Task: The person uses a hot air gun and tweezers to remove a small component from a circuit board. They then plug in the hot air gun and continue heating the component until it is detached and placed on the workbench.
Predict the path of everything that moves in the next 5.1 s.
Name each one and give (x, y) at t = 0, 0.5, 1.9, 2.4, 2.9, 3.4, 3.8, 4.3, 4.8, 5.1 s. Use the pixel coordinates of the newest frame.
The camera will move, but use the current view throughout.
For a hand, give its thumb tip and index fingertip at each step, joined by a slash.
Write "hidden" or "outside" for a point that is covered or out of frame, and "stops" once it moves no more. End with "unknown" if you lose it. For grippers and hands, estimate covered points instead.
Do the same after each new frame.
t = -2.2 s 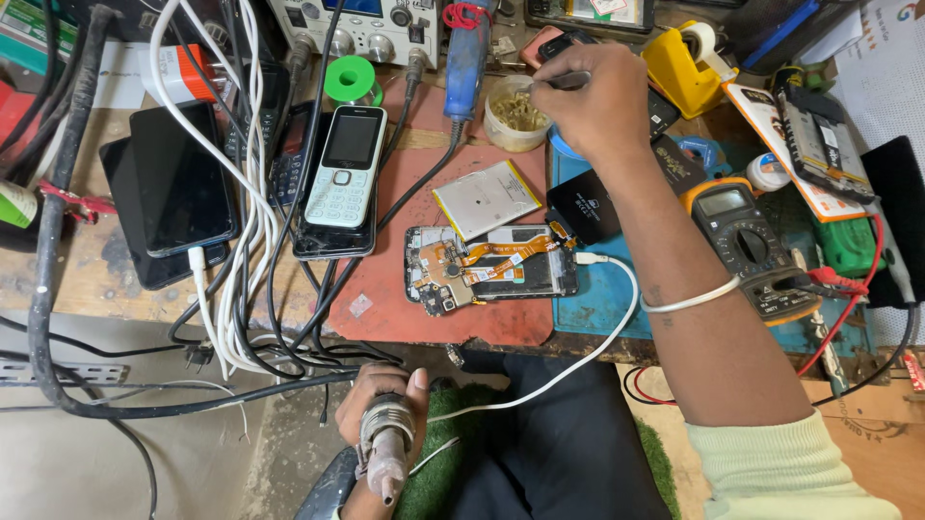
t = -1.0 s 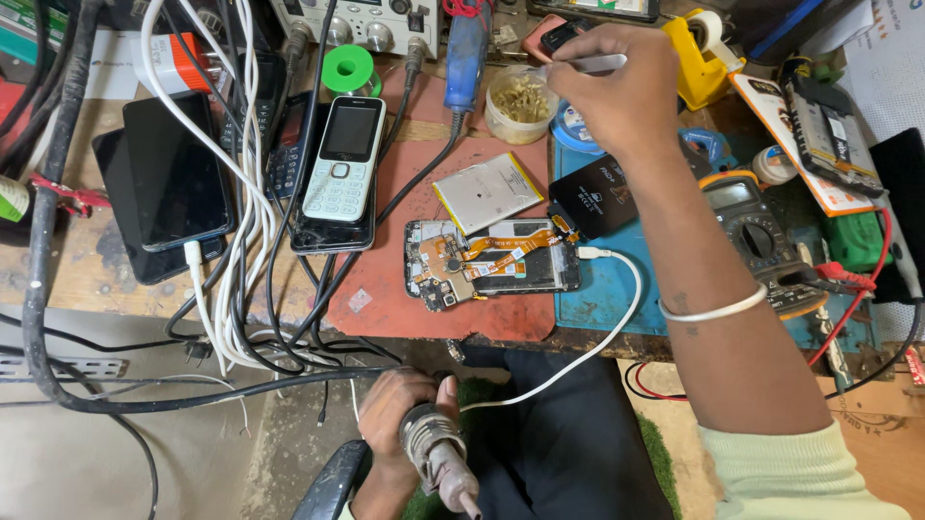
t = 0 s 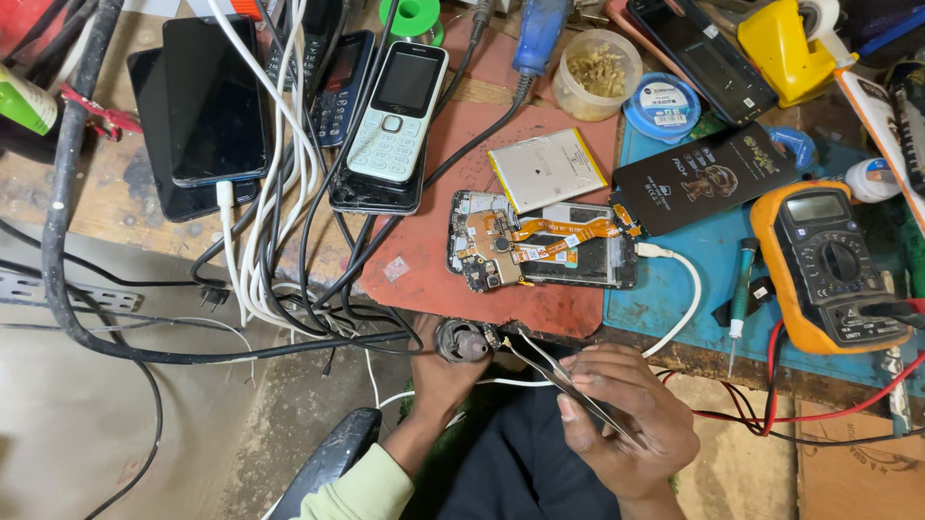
hot air gun: (461, 341) (407, 342) (477, 369) (480, 380) (478, 387) (488, 407) (484, 415) (475, 394) (477, 403) (492, 400)
metal tweezers: (575, 390) (466, 392) (553, 427) (566, 446) (555, 443) (567, 469) (595, 481) (609, 461) (593, 451) (615, 446)
left hand: (490, 346)/(462, 308) (434, 342)/(411, 313) (507, 368)/(481, 336) (508, 376)/(484, 346) (505, 388)/(479, 355) (517, 405)/(492, 374) (513, 412)/(486, 379) (501, 394)/(476, 362) (505, 402)/(481, 369) (522, 399)/(497, 367)
right hand: (562, 394)/(582, 375) (458, 393)/(470, 382) (551, 436)/(561, 434) (556, 449)/(569, 442) (557, 453)/(569, 448) (566, 478)/(579, 478) (598, 496)/(612, 477) (598, 473)/(608, 456) (594, 460)/(612, 445) (615, 454)/(635, 440)

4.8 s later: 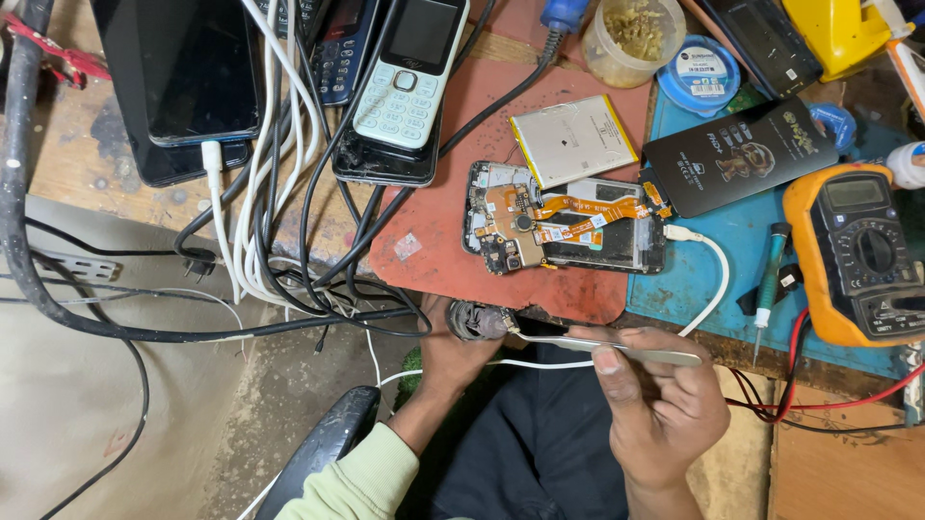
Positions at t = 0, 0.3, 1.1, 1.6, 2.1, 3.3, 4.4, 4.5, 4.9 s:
hot air gun: (474, 319) (491, 315) (580, 384) (610, 423) (583, 425) outside outside outside outside
metal tweezers: (607, 347) (633, 340) (901, 442) outside outside outside outside outside outside
left hand: (504, 319)/(479, 283) (524, 315)/(497, 280) (615, 388)/(582, 345) (628, 410)/(609, 400) (592, 414)/(601, 407) outside outside outside outside
right hand: (607, 357)/(629, 339) (632, 350)/(657, 331) (919, 473)/outside outside outside outside outside outside outside

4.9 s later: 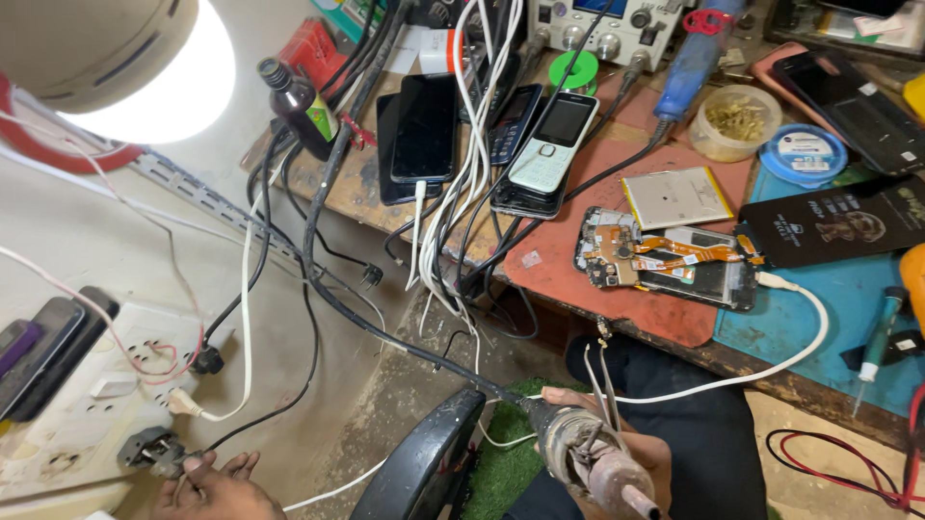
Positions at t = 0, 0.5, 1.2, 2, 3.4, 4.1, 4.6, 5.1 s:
hot air gun: (578, 448) (586, 435) (523, 431) (456, 352) (566, 422) (538, 418) (536, 355) (535, 316)
metal tweezers: (606, 394) (613, 384) (573, 410) (635, 407) (655, 405) (672, 401) (663, 358) (617, 330)
black power plug with cord: (173, 465) (194, 448) (270, 395) (270, 395) (270, 395) hidden hidden hidden
left hand: (179, 454)/(161, 474) (183, 442)/(158, 463) (277, 381)/(271, 397) (486, 342)/(466, 323) (552, 405)/(547, 390) (541, 423)/(524, 407) (631, 380)/(623, 356) (552, 336)/(545, 311)
right hand: (584, 466)/(565, 425) (589, 451)/(569, 412) (537, 436)/(533, 403) (571, 417)/(628, 413) (634, 449)/(635, 430) (608, 454)/(662, 434) (652, 377)/(626, 356) (612, 350)/(594, 341)

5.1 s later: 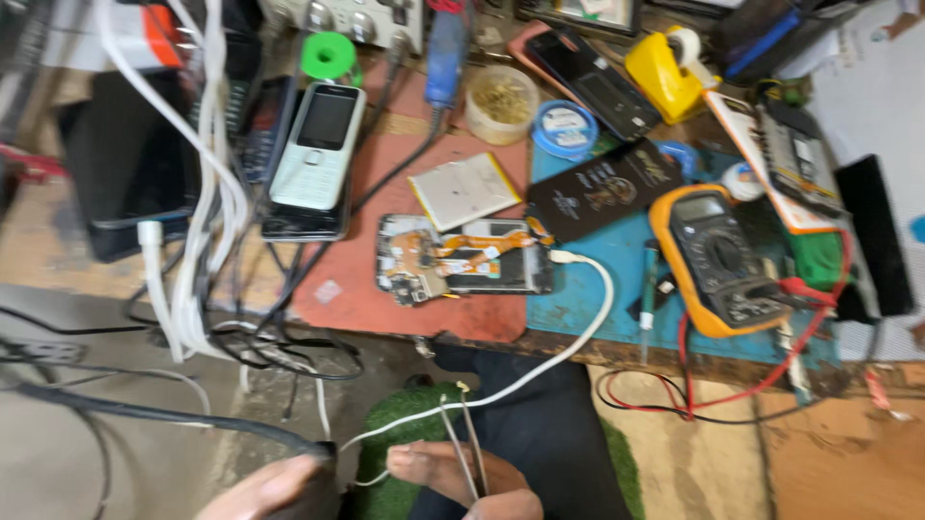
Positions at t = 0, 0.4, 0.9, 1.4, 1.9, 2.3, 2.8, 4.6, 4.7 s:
hot air gun: (321, 484) (412, 469) (396, 444) (392, 367) (413, 377) (404, 403) (393, 437) hidden hidden
metal tweezers: (467, 451) (455, 396) (453, 519) (437, 423) (460, 426) (458, 416) (457, 404) hidden hidden
left hand: (361, 508)/(338, 470) outside/(326, 444) outside outside outside outside outside unknown
right hand: (466, 496)/(437, 480) (411, 501)/(454, 478) (350, 507)/(435, 478) (353, 409)/(418, 392) (382, 411)/(441, 396) unknown

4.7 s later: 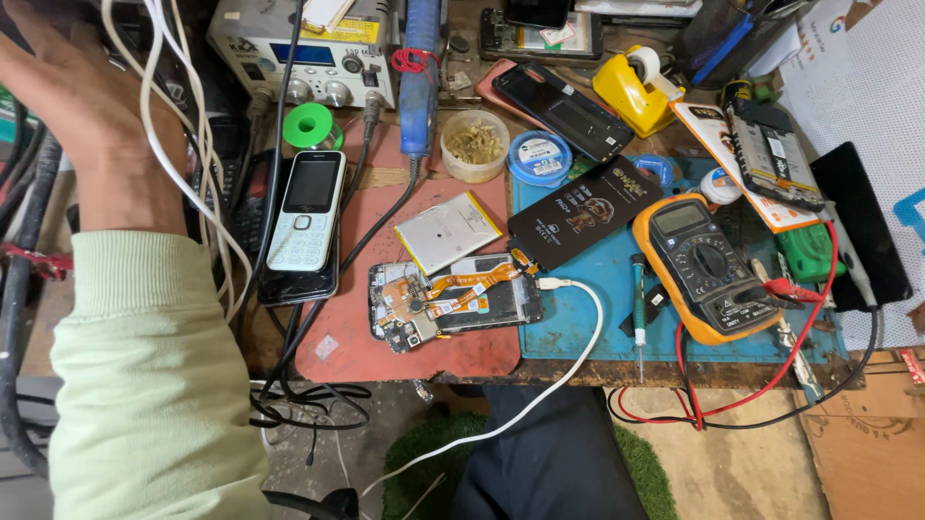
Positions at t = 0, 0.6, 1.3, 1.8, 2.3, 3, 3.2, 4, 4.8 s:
hot air gun: hidden (394, 477) outside hidden hidden hidden hidden hidden hidden
metal tweezers: hidden (455, 451) outside (613, 343) (601, 390) outside outside outside outside
left hand: outside (406, 502)/(368, 432) outside unknown
right hand: outside/(409, 508) (414, 505)/(446, 498) outside (538, 373)/(577, 363) (537, 413)/(585, 415) outside outside outside outside

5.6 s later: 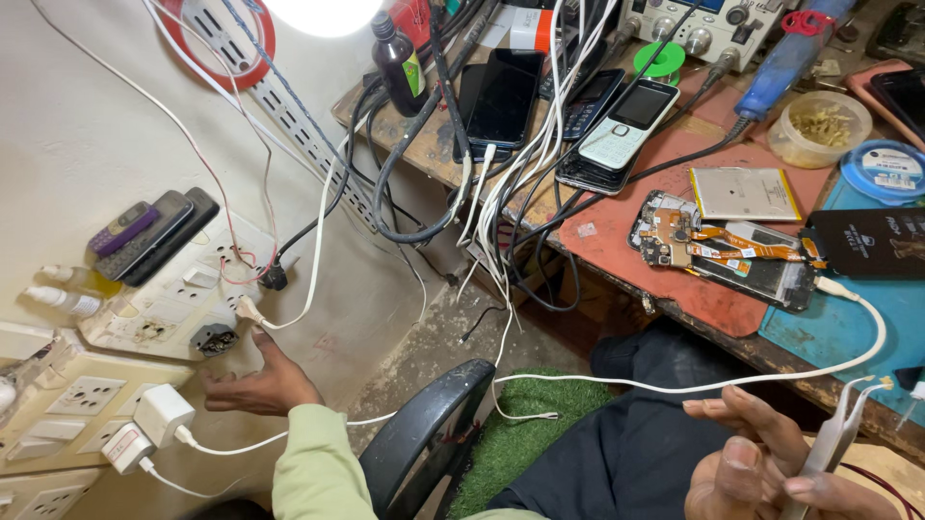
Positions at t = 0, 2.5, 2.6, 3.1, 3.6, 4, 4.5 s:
metal tweezers: (830, 445) (693, 392) (692, 383) (693, 359) (696, 354) (664, 365) (315, 331)
black power plug with cord: hidden hidden hidden hidden (357, 260) (186, 287) (208, 298)
right hand: (739, 446)/(767, 437) (633, 392)/(639, 372) (632, 390)/(637, 370) (636, 356)/(637, 340) (635, 350)/(632, 331) (605, 372)/(603, 348) (280, 350)/(304, 341)

